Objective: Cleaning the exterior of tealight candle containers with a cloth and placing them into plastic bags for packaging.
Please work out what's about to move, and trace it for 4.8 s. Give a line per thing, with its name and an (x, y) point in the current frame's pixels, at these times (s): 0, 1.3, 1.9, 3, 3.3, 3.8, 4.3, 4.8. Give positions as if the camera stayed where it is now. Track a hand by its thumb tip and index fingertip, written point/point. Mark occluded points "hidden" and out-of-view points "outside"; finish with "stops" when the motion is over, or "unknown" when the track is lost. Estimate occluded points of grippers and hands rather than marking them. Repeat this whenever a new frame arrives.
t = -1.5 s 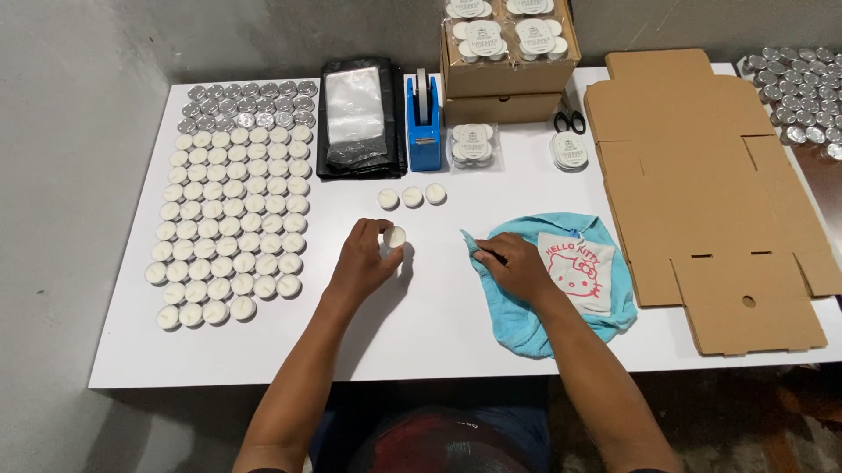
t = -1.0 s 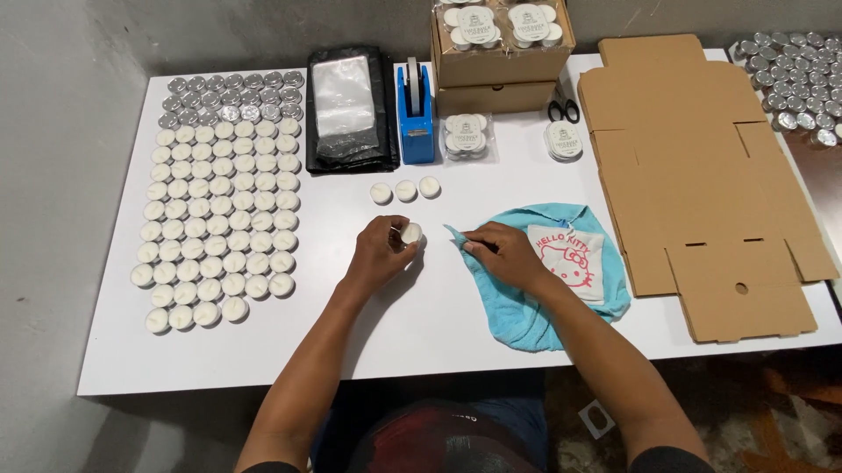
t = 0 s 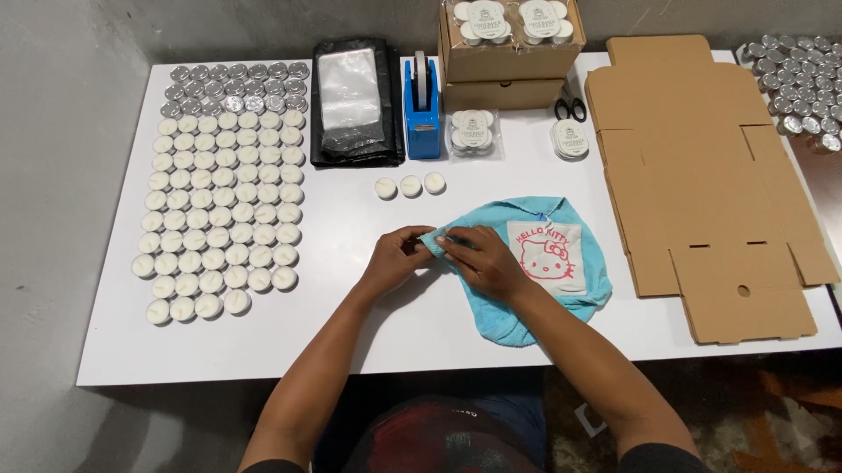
left hand: (431, 252)/(435, 234) (437, 242)/(434, 229) (444, 243)/(434, 235) (439, 253)/(433, 233) (434, 244)/(442, 227) (441, 246)/(437, 229) (443, 250)/(432, 231) (451, 261)/(445, 236)
right hand: (446, 252)/(438, 243) (452, 244)/(448, 237) (445, 252)/(449, 245) (456, 244)/(449, 240) (452, 249)/(451, 243) (451, 251)/(454, 248) (450, 249)/(446, 241) (459, 242)/(450, 237)

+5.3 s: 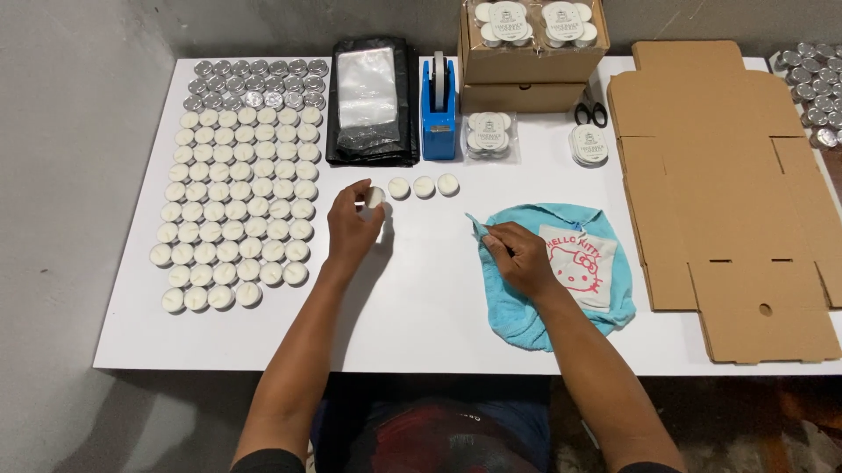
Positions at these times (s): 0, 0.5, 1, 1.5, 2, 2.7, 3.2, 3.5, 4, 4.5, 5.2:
small clear plastic bag: hidden hidden hidden hidden hidden hidden (371, 128) (384, 213) (396, 268) (415, 276) (416, 271)
left hand: (378, 207)/(367, 183) (376, 203)/(366, 177) (376, 217)/(365, 194) (364, 230)/(357, 224) (356, 171)/(358, 160) (364, 137)/(364, 126) (363, 150)/(362, 145) (361, 209)/(359, 208) (433, 289)/(423, 269) (428, 269)/(428, 255) (407, 250)/(406, 242)
right hand: (487, 233)/(480, 232) (487, 233)/(480, 233) (485, 232)/(478, 232) (504, 231)/(509, 226) (502, 230)/(507, 225) (505, 230)/(508, 226) (504, 230)/(508, 227) (502, 230)/(507, 227) (502, 232)/(507, 229) (514, 229)/(517, 226) (512, 227)/(514, 225)

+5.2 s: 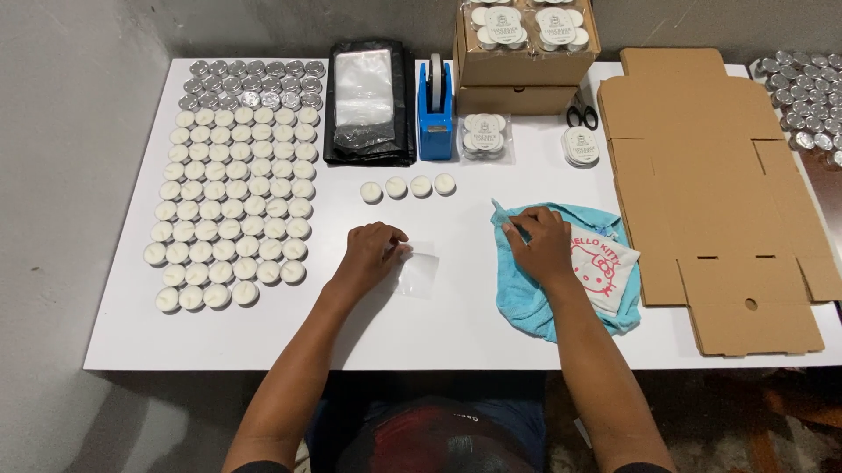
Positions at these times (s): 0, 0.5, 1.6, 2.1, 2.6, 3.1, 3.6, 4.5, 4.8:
white tealight candle: (445, 184) (445, 184) (444, 186) (446, 223) (439, 248) (434, 260) (424, 244) (415, 244) (415, 244)
white tealight candle: (421, 187) (421, 187) (421, 187) (421, 187) (421, 187) (421, 187) (421, 187) (425, 196) (436, 223)
small clear plastic bag: (413, 269) (413, 247) (406, 241) (412, 245) (414, 256) (415, 259) (408, 248) (397, 247) (405, 249)
left hand: (405, 248)/(404, 240) (390, 233)/(396, 224) (388, 225)/(388, 221) (394, 228)/(396, 224) (400, 238)/(403, 232) (402, 240)/(407, 233) (388, 232)/(392, 226) (377, 229)/(379, 225) (386, 232)/(387, 227)
right hand: (507, 225)/(510, 223) (506, 225)/(509, 224) (445, 198)/(447, 176) (449, 237)/(449, 213) (443, 262)/(438, 240) (458, 257)/(439, 252) (462, 220)/(454, 212) (427, 209)/(427, 187) (442, 236)/(440, 212)

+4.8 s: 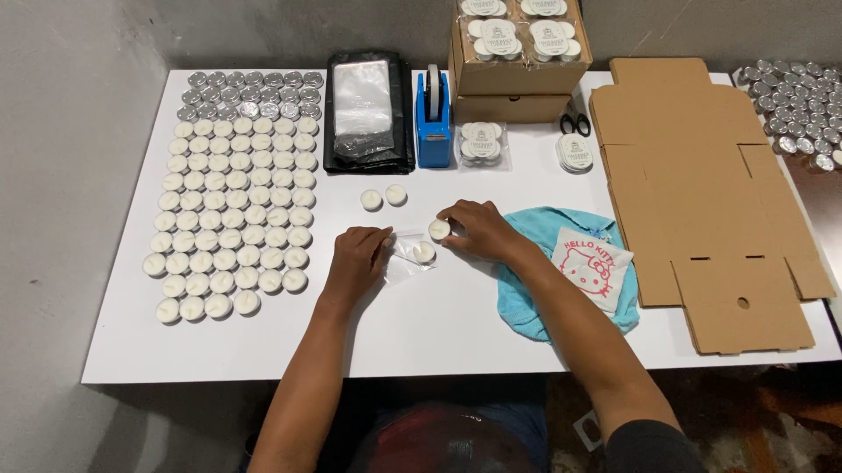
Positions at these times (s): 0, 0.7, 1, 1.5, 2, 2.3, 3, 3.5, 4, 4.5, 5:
white tealight candle: (424, 252) (431, 270) (431, 270) (408, 262) (387, 280) (396, 279) (396, 279) (396, 279) (396, 279) (396, 279) (387, 295)
white tealight candle: (438, 229) (433, 247) (422, 251) (392, 246) (369, 269) (379, 265) (379, 265) (379, 265) (379, 265) (376, 270) (360, 291)
white tealight candle: (396, 194) (396, 194) (396, 194) (396, 194) (395, 194) (402, 201) (413, 259) (406, 257) (410, 259) (392, 256) (377, 275)
small clear plastic bag: (408, 255) (418, 265) (417, 266) (394, 266) (375, 284) (375, 284) (387, 277) (390, 280) (390, 282) (390, 279) (377, 293)
left hand: (390, 238)/(390, 233) (404, 248)/(406, 240) (400, 251)/(406, 242) (371, 254)/(375, 244) (347, 285)/(347, 271) (346, 284)/(348, 270) (357, 272)/(358, 260) (360, 274)/(362, 262) (361, 273)/(362, 263) (362, 275)/(363, 266) (348, 298)/(351, 281)
right hand: (444, 242)/(441, 218) (450, 250)/(432, 219) (451, 248)/(429, 218) (447, 223)/(441, 205) (398, 209)/(397, 180) (405, 214)/(403, 192) (419, 270)/(410, 251) (417, 267)/(404, 249) (419, 268)/(408, 249) (404, 259)/(392, 236) (382, 216)/(378, 188)

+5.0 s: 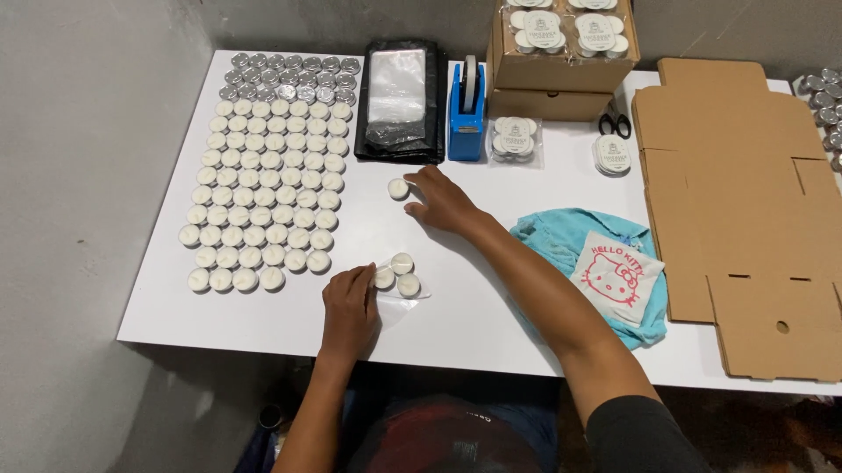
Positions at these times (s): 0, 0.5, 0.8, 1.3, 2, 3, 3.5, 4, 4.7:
white tealight candle: (397, 189) (415, 202) (445, 240) (441, 263) (441, 270) (439, 268) (435, 273) (432, 271) hidden
white tealight candle: (409, 285) (416, 279) (416, 279) (416, 279) (421, 270) hidden hidden hidden hidden
white tealight candle: (383, 279) (409, 274) stops
white tealight candle: (401, 264) (412, 258) (412, 258) (412, 258) (435, 249) (440, 247) (435, 253) (432, 252) (412, 239)
small clear plastic bag: (399, 282) (397, 283) (410, 274) (418, 270) (428, 266) (439, 263) (439, 267) (438, 266) (425, 241)
left hand: (370, 285)/(374, 269) (412, 311)/(380, 263) (418, 295)/(393, 254) (421, 287)/(397, 251) (429, 285)/(414, 243) (444, 283)/(431, 236) (446, 285)/(435, 241) (442, 283)/(427, 239) (435, 254)/(393, 233)
right hand: (409, 207)/(407, 179) (417, 213)/(408, 194) (448, 252)/(440, 226) (447, 277)/(445, 250) (454, 275)/(448, 249) (451, 268)/(448, 251) (450, 277)/(442, 256) (452, 271)/(445, 257) (572, 190)/(568, 183)

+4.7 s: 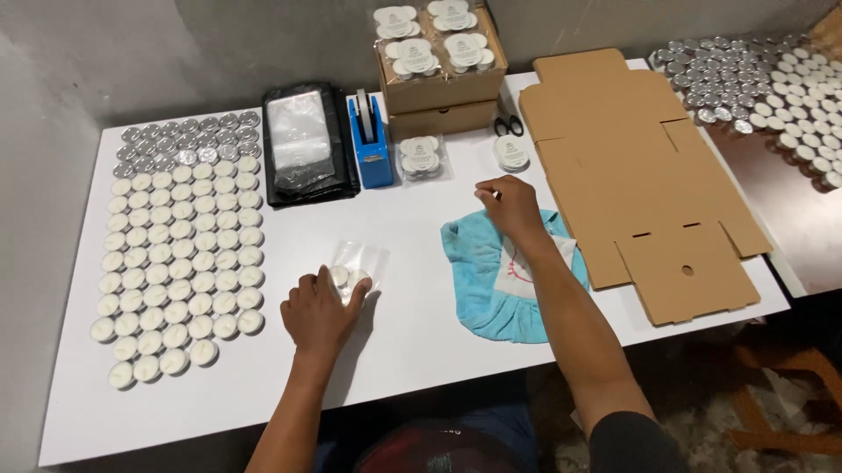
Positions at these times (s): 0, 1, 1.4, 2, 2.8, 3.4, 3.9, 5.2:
small clear plastic bag: (355, 273) (363, 288) (361, 288) (361, 291) stops
round white printed label: (510, 151) (511, 150) (509, 151) (513, 146) (415, 207) (354, 238) (355, 269) (358, 291)
left hand: (366, 283)/(322, 273) (329, 256)/(327, 246) (326, 252)/(328, 247) (328, 251)/(330, 246) (326, 255)/(333, 247) (326, 252)/(332, 251) (328, 253)/(331, 254) (321, 254)/(323, 251)
right hand: (482, 192)/(477, 187) (519, 151)/(531, 148) (515, 154)/(529, 152) (521, 148)/(528, 147) (419, 206)/(417, 180) (355, 223)/(352, 213) (354, 246)/(348, 247) (380, 257)/(386, 261)

